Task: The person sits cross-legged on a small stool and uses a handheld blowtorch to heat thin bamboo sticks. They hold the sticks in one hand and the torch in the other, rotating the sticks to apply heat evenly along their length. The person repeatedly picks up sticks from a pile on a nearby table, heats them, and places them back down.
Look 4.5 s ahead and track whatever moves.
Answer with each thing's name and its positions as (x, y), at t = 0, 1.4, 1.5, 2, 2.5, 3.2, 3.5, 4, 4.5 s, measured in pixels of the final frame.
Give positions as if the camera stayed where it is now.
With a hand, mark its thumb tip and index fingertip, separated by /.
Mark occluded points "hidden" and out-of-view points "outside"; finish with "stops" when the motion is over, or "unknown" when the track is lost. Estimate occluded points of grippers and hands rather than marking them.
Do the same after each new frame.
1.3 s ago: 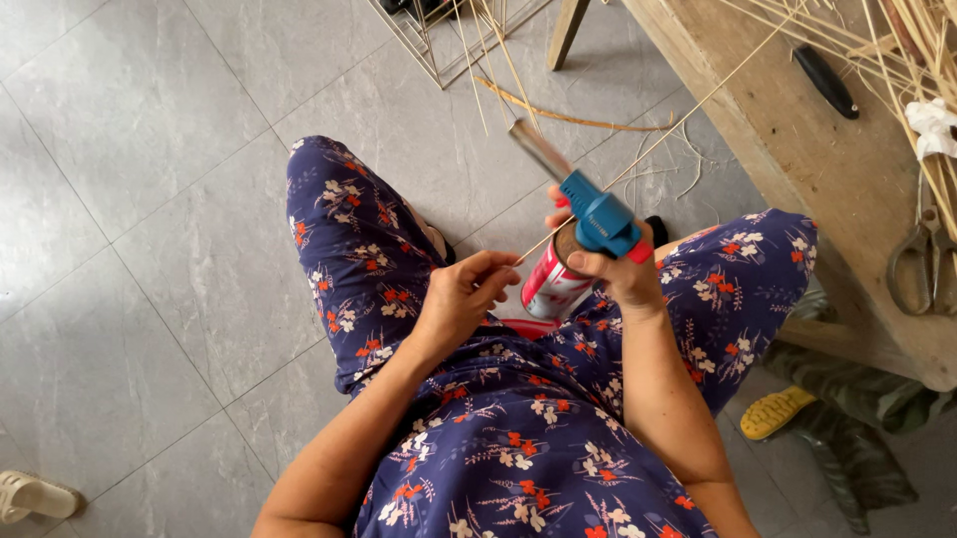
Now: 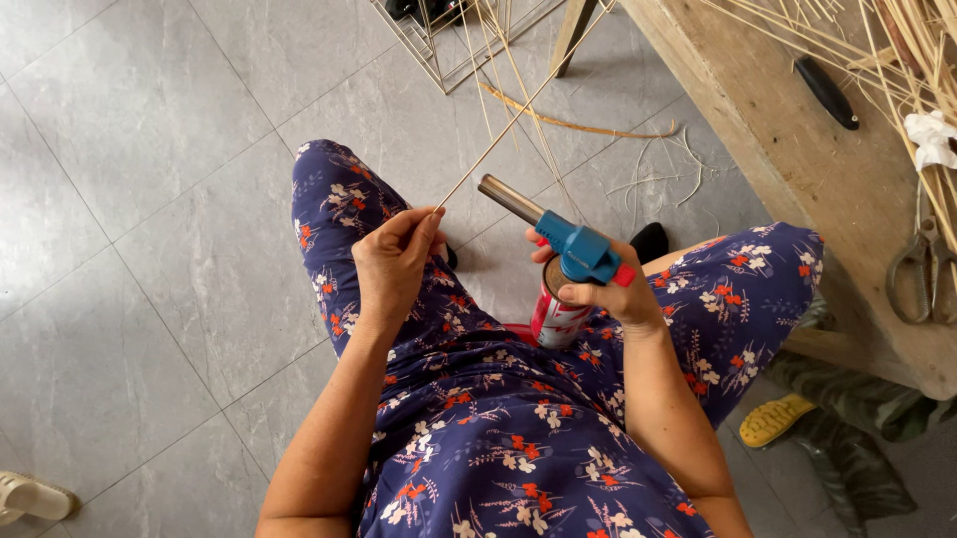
blue blowtorch on red and white gas can: (568, 269) (555, 230) (540, 238) (570, 249) (585, 246) (598, 231) (590, 248) (617, 211) (576, 224)
thin bamboo stick: (535, 93) (551, 166) (545, 164) (522, 117) (503, 132) (506, 143) (494, 154) (488, 188) (537, 222)
left hand: (435, 215)/(440, 210) (370, 319)/(373, 303) (386, 317)/(387, 290) (434, 231)/(445, 219) (413, 237)/(423, 223) (401, 259)/(413, 245) (390, 268)/(403, 253) (371, 293)/(383, 277) (414, 314)/(424, 278)
right hand: (566, 291)/(545, 234) (551, 247)/(537, 191) (537, 254)/(521, 205) (563, 268)/(550, 214) (576, 261)/(568, 208) (592, 244)/(588, 189) (586, 264)/(573, 206) (617, 219)/(614, 157) (573, 241)/(560, 173)

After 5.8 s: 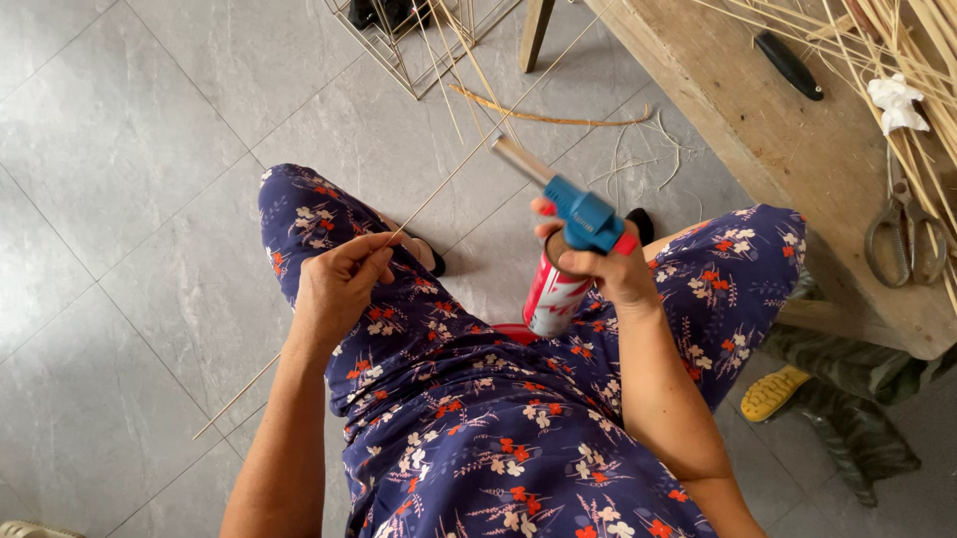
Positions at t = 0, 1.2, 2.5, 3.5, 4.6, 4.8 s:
blue blowtorch on red and white gas can: (573, 242) (595, 218) (604, 224) (580, 251) (593, 222) (573, 230)
thin bamboo stick: (404, 226) (417, 219) (446, 209) (421, 220) (468, 268) (482, 252)
left hand: (388, 248)/(395, 232) (371, 270)/(384, 258) (434, 228)/(446, 219) (407, 243)/(417, 232) (411, 317)/(418, 287) (453, 283)/(464, 263)
right hand: (569, 259)/(551, 206) (589, 226)/(586, 175) (596, 239)/(591, 179) (578, 271)/(559, 216) (589, 236)/(584, 170) (570, 248)/(561, 181)

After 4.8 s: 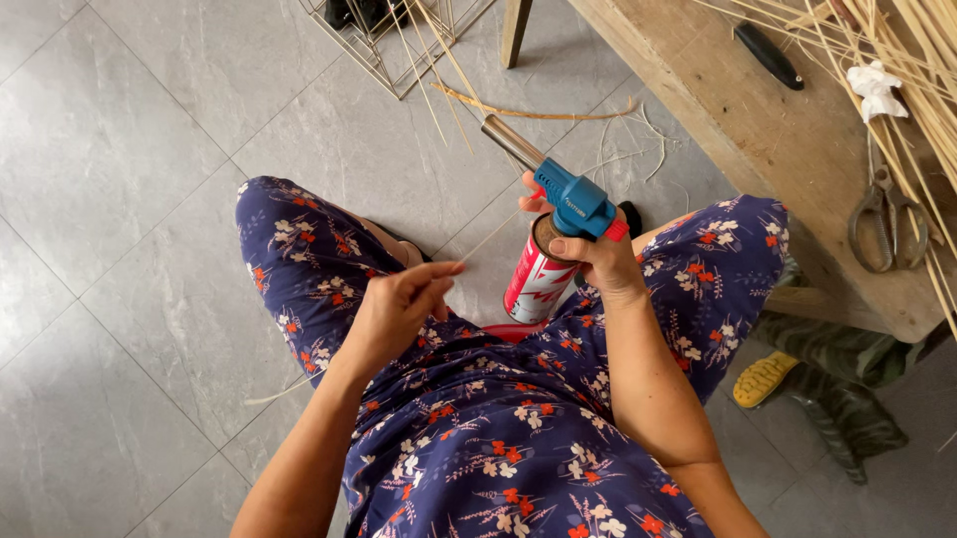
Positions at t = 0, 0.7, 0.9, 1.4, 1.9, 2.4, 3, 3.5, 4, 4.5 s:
blue blowtorch on red and white gas can: (559, 229) (583, 235) (607, 215) (594, 231) (619, 205) (559, 252) (566, 249) (590, 231) (614, 210) (582, 232)
thin bamboo stick: (470, 254) (411, 223) (411, 230) (408, 232) (408, 247) (390, 240) (403, 248) (403, 244) (414, 250) (456, 252)
left hand: (442, 286)/(452, 265) (383, 258)/(393, 244) (381, 269)/(392, 255) (375, 277)/(386, 262) (377, 282)/(389, 269) (380, 259)/(393, 244) (393, 257)/(406, 245) (393, 261)/(407, 248) (409, 255)/(425, 243) (458, 257)/(471, 238)
right hand: (557, 246)/(545, 180) (576, 250)/(563, 195) (599, 224)/(598, 165) (589, 242)/(579, 184) (613, 207)/(621, 154) (554, 269)/(534, 220) (564, 267)/(545, 214) (581, 240)/(572, 180) (604, 211)/(609, 149) (572, 246)/(562, 179)

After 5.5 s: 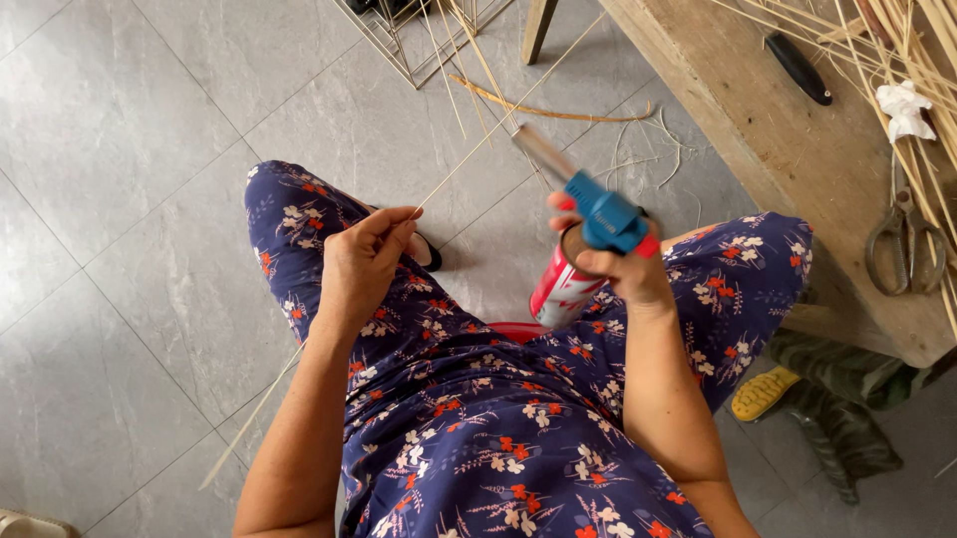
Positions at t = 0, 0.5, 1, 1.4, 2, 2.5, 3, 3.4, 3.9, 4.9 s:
blue blowtorch on red and white gas can: (589, 242) (616, 226) (603, 241) (577, 250) (580, 256) (606, 235) (608, 230) (586, 238) (592, 240) (616, 225)
thin bamboo stick: (410, 217) (421, 220) (435, 217) (492, 254) (417, 222) (421, 222) (448, 217) (512, 239) (430, 218) (364, 137)
left hand: (410, 223)/(416, 209) (430, 218)/(436, 209) (451, 209)/(454, 206) (514, 251)/(518, 242) (413, 231)/(420, 224) (420, 230)/(430, 223) (454, 223)/(463, 216) (498, 257)/(504, 248) (409, 246)/(420, 240) (363, 145)/(383, 124)
right hand: (581, 255)/(568, 198) (605, 229)/(607, 168) (593, 260)/(588, 198) (568, 267)/(554, 215) (572, 276)/(557, 219) (598, 249)/(594, 190) (599, 238)/(599, 177) (578, 253)/(569, 195) (580, 256)/(575, 189) (610, 233)/(615, 174)

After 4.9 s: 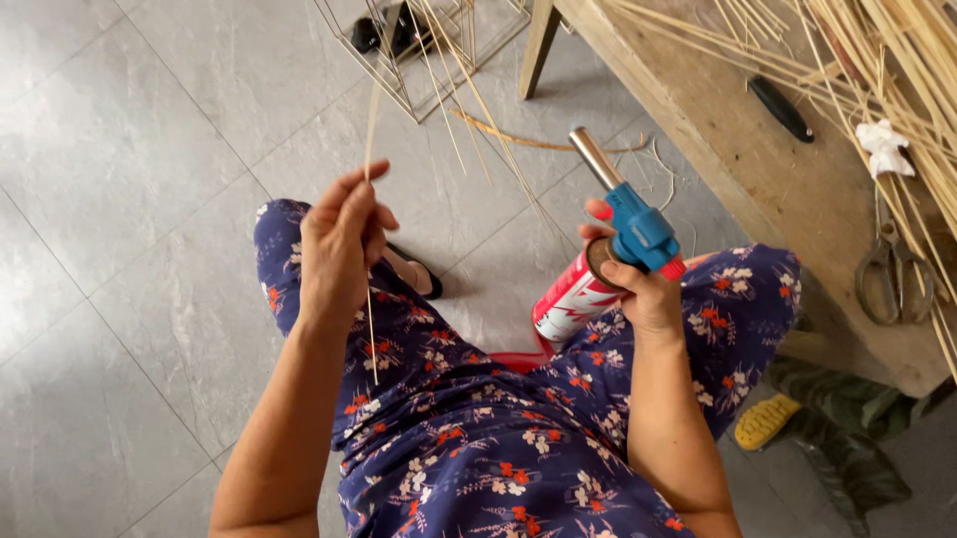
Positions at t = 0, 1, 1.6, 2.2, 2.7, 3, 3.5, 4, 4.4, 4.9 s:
blue blowtorch on red and white gas can: (613, 259) (675, 221) (691, 221) (694, 227) (691, 236) (678, 240) (663, 252) (659, 258) (653, 259) (645, 265)
thin bamboo stick: (368, 179) outside hidden hidden hidden hidden hidden hidden hidden hidden
thin bamboo stick: hidden hidden (675, 36) (706, 47) (713, 6) hidden hidden hidden (628, 59) (610, 68)
left hand: (367, 188)/(385, 166) (414, 10)/outside (662, 70)/(670, 62) (707, 39)/(709, 36) outside (396, 74)/(412, 56) (179, 269)/(194, 252) (238, 266)/(248, 225) (487, 204)/(502, 181) (475, 195)/(482, 183)
right hand: (607, 267)/(610, 209) (665, 234)/(674, 183) (672, 219)/(698, 180) (679, 218)/(706, 182) (681, 226)/(701, 192) (670, 238)/(691, 199) (652, 251)/(669, 208) (650, 258)/(665, 214) (642, 260)/(656, 215) (636, 284)/(632, 225)

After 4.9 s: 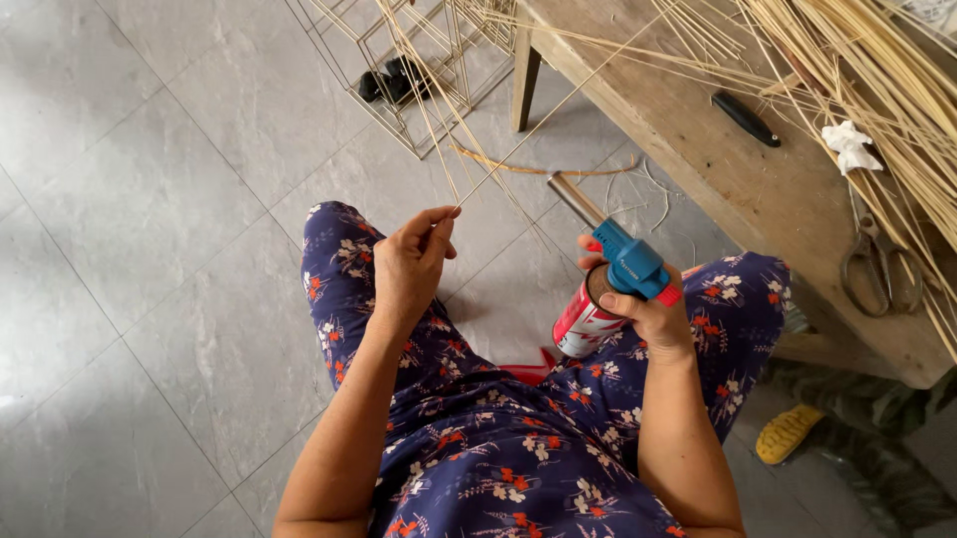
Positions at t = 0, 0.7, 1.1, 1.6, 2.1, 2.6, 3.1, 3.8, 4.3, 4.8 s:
blue blowtorch on red and white gas can: (613, 281) (582, 277) (593, 266) (610, 254) (612, 252) (611, 257) (620, 238) (550, 253) (568, 255) (550, 296)
thin bamboo stick: (565, 99) (558, 109) (557, 115) (550, 140) (536, 151) (520, 168) (514, 188) (536, 207) (552, 186) (498, 154)
left hand: (448, 221)/(455, 209) (441, 228)/(449, 217) (432, 241)/(439, 228) (409, 269)/(417, 255) (380, 286)/(388, 273) (359, 311)/(370, 298) (333, 338)/(347, 323) (402, 365)/(403, 320) (466, 274)/(476, 265) (414, 257)/(424, 251)
right hand: (605, 300)/(600, 244) (574, 294)/(563, 244) (585, 278)/(581, 227) (601, 262)/(603, 215) (602, 257)/(603, 211) (606, 262)/(605, 212) (618, 239)/(619, 190) (548, 268)/(537, 210) (566, 271)/(555, 211) (549, 316)/(526, 264)

